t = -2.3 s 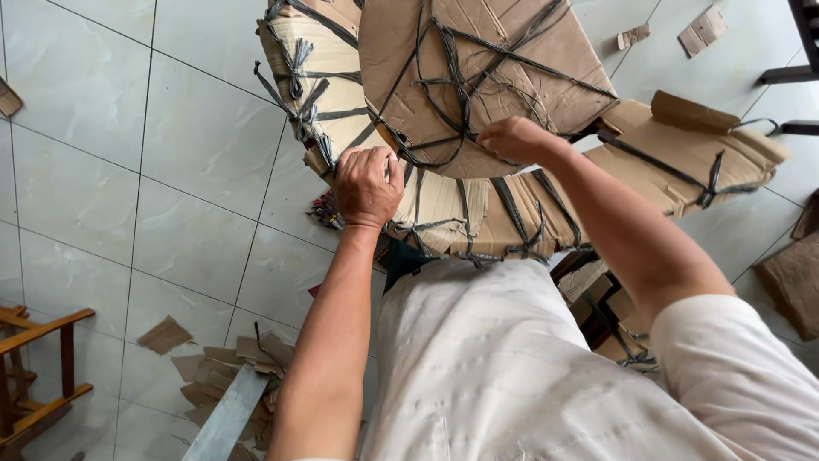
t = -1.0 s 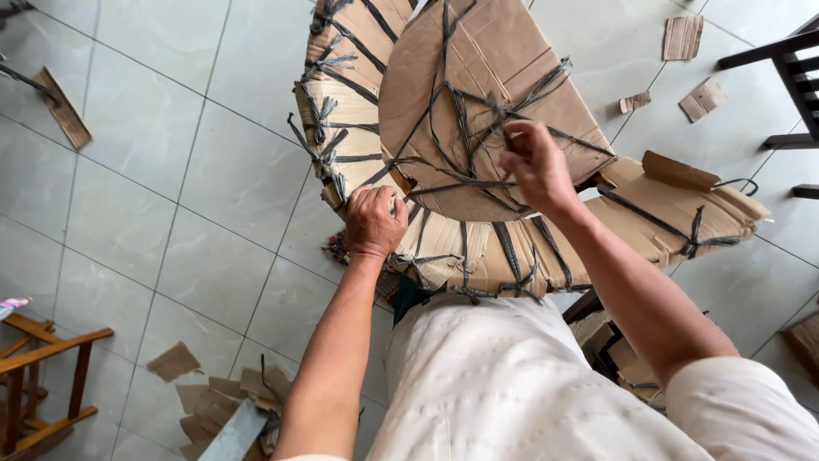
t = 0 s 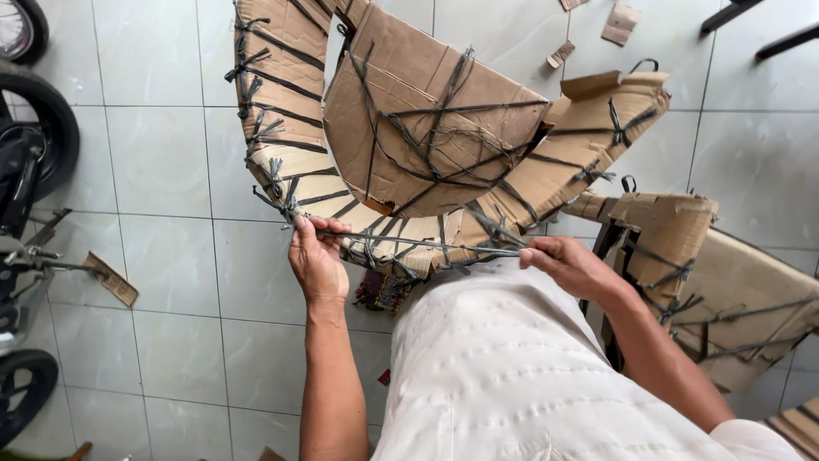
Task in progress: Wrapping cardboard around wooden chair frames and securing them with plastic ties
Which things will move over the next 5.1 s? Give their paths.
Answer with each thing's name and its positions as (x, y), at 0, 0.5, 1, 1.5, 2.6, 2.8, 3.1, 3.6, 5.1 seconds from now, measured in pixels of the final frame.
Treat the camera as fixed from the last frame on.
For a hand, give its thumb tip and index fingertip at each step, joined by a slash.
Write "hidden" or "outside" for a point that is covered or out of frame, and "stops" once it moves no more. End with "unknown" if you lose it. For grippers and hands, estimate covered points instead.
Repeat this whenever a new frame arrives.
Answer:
black plastic tie strip: (422, 243) (468, 303) (524, 288) (598, 263) (578, 235) (468, 101) (543, 210) (595, 176) (556, 179)
left hand: (296, 218)/(323, 226) (379, 222)/(390, 241) (501, 237)/(504, 244) (520, 171)/(515, 174) (506, 138)/(512, 146) (498, 101)/(505, 112) (563, 157)/(560, 173) (586, 180)/(589, 183) (565, 149)/(555, 164)
right hand: (525, 251)/(524, 270) (565, 333)/(568, 328) (531, 300)/(520, 294) (586, 278)/(582, 274) (539, 227)/(525, 225) (543, 229)/(539, 242) (575, 230)/(568, 239) (594, 188)/(591, 196) (559, 191)/(565, 191)

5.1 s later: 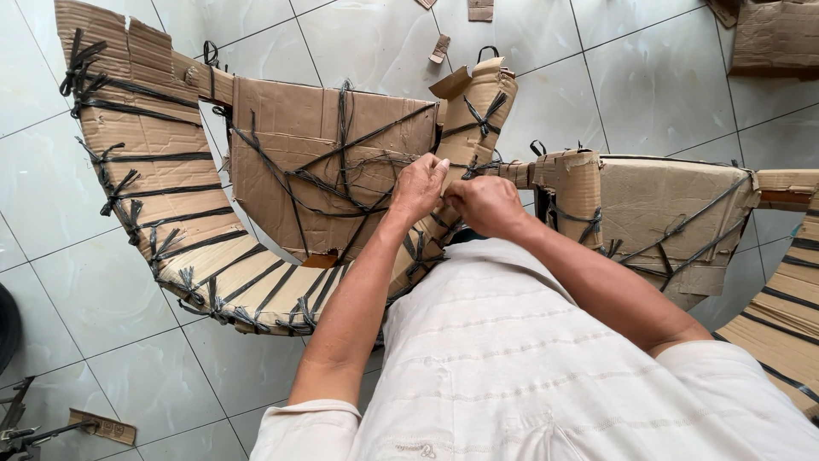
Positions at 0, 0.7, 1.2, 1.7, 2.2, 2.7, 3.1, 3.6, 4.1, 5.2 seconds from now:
black plastic tie strip: (447, 190) (460, 189) (480, 200) (465, 177) (457, 178) (459, 176) (460, 173) (461, 174) (460, 185) (459, 187)
left hand: (444, 159)/(444, 174) (451, 195)/(444, 198) (463, 184)/(468, 193) (468, 188)/(469, 189) (461, 180)/(464, 184) (453, 168)/(454, 165) (459, 194)/(454, 168) (457, 196)/(454, 172) (454, 190)/(454, 184) (459, 194)/(457, 188)
right hand: (450, 201)/(456, 199) (471, 185)/(469, 184) (506, 202)/(506, 212) (479, 164)/(465, 160) (464, 187)/(464, 187) (464, 184)/(466, 185) (467, 181)/(467, 179) (467, 194)/(461, 184) (464, 193)/(464, 195) (465, 188)/(462, 193)

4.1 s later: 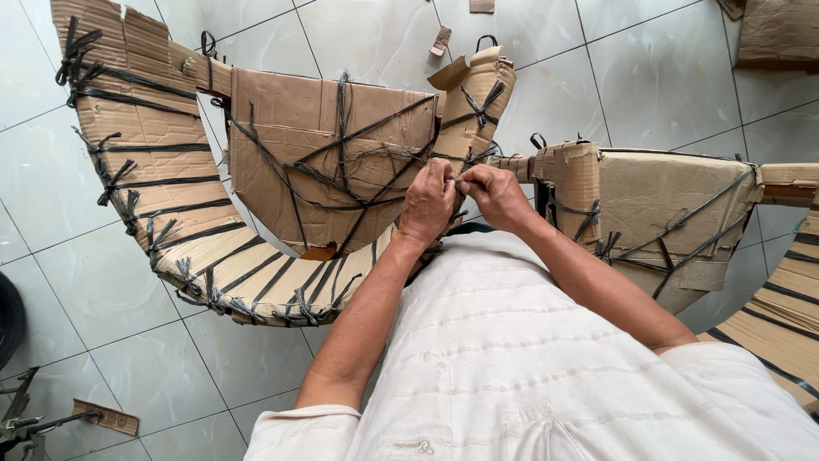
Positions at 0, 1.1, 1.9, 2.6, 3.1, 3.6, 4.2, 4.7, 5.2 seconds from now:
black plastic tie strip: hidden hidden hidden hidden hidden (277, 214) (309, 201) (249, 228) (313, 313)
left hand: (450, 182)/(450, 175) (455, 185)/(453, 179) (453, 184)/(450, 183) (311, 243)/(305, 240) (277, 269)/(280, 275) (281, 275)/(277, 274) (271, 274)/(266, 270) (261, 268)/(261, 271) (280, 292)/(282, 273)
right hand: (459, 184)/(460, 187) (461, 179)/(459, 184) (461, 180)/(459, 182) (530, 176)/(524, 172) (434, 108)/(424, 108) (312, 229)/(311, 227) (341, 230)/(331, 215) (276, 248)/(265, 246) (350, 336)/(332, 332)

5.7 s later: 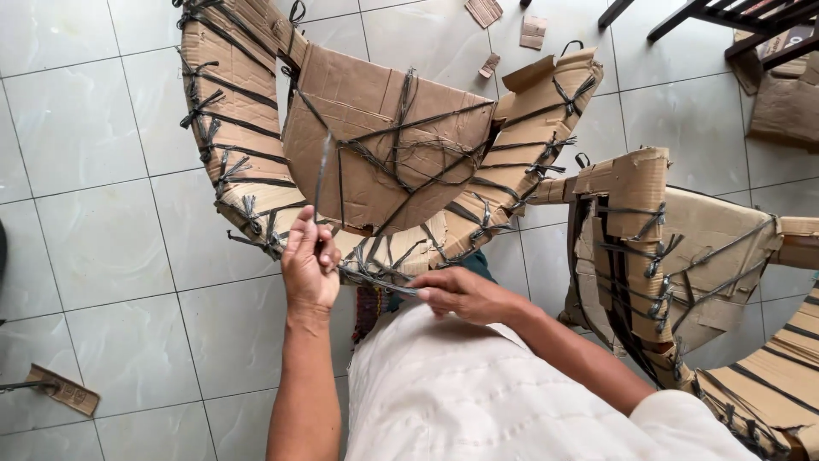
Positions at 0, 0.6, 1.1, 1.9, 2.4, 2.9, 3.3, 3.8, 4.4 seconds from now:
black plastic tie strip: (358, 274) (431, 242) (416, 249) (436, 261) (460, 278) (484, 296) (535, 288) (449, 192) (453, 182)
left hand: (309, 222)/(310, 209) (251, 228)/(254, 217) (210, 269)/(222, 264) (192, 287)/(207, 279) (460, 285)/(467, 278) (428, 239)/(434, 242) (405, 192)/(409, 192) (425, 191)/(426, 195) (465, 187)/(467, 191)
right hand: (425, 293)/(406, 295) (582, 222)/(575, 236) (606, 204)/(599, 218) (673, 208)/(660, 228) (443, 308)/(445, 241) (540, 289)/(529, 293) (576, 308)/(570, 314) (501, 249)/(503, 255) (472, 228)/(479, 227)

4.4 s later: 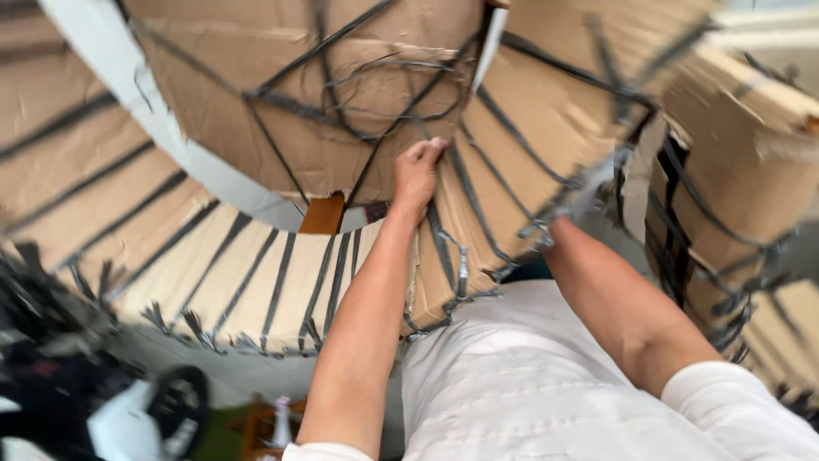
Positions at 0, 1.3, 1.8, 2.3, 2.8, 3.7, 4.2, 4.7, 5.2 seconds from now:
black plastic tie strip: (422, 128) (537, 284) (489, 312) (494, 305) (508, 313) (473, 280) (461, 279) (468, 271) (478, 271)
left hand: (440, 138)/(446, 140) (418, 251)/(426, 250) (479, 291)/(500, 295) (498, 295)/(478, 295) (488, 290)/(492, 282) (484, 258)/(465, 267) (457, 249)/(463, 232) (457, 271)/(450, 265) (426, 273)/(421, 265)
right hand: (462, 185)/(471, 189) (563, 313)/(546, 311) (503, 347)/(504, 348) (510, 332)/(507, 326) (552, 345)/(544, 348) (478, 296)/(488, 295) (461, 297)/(458, 290) (477, 296)/(466, 289) (516, 290)/(511, 283)

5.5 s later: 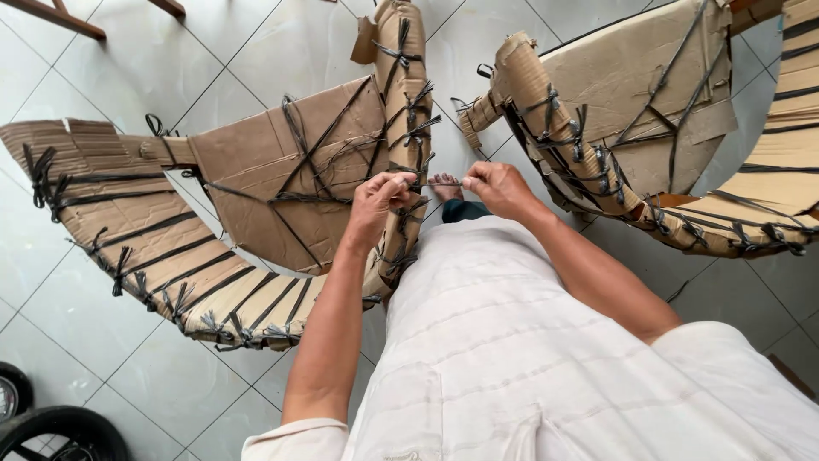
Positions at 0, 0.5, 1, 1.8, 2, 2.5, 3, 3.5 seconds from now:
black plastic tie strip: (433, 183) (412, 171) (410, 173) stops
left hand: (404, 180)/(412, 176) (419, 184)/(420, 182) (411, 174)/(412, 175) (406, 170)/(401, 169) (404, 171)/(393, 167) (404, 187)/(393, 165) (406, 184)/(406, 182) (408, 185)/(407, 188)
right hand: (467, 183)/(467, 187) (421, 151)/(409, 154) (420, 174)/(428, 180) (414, 182)/(418, 180) stops

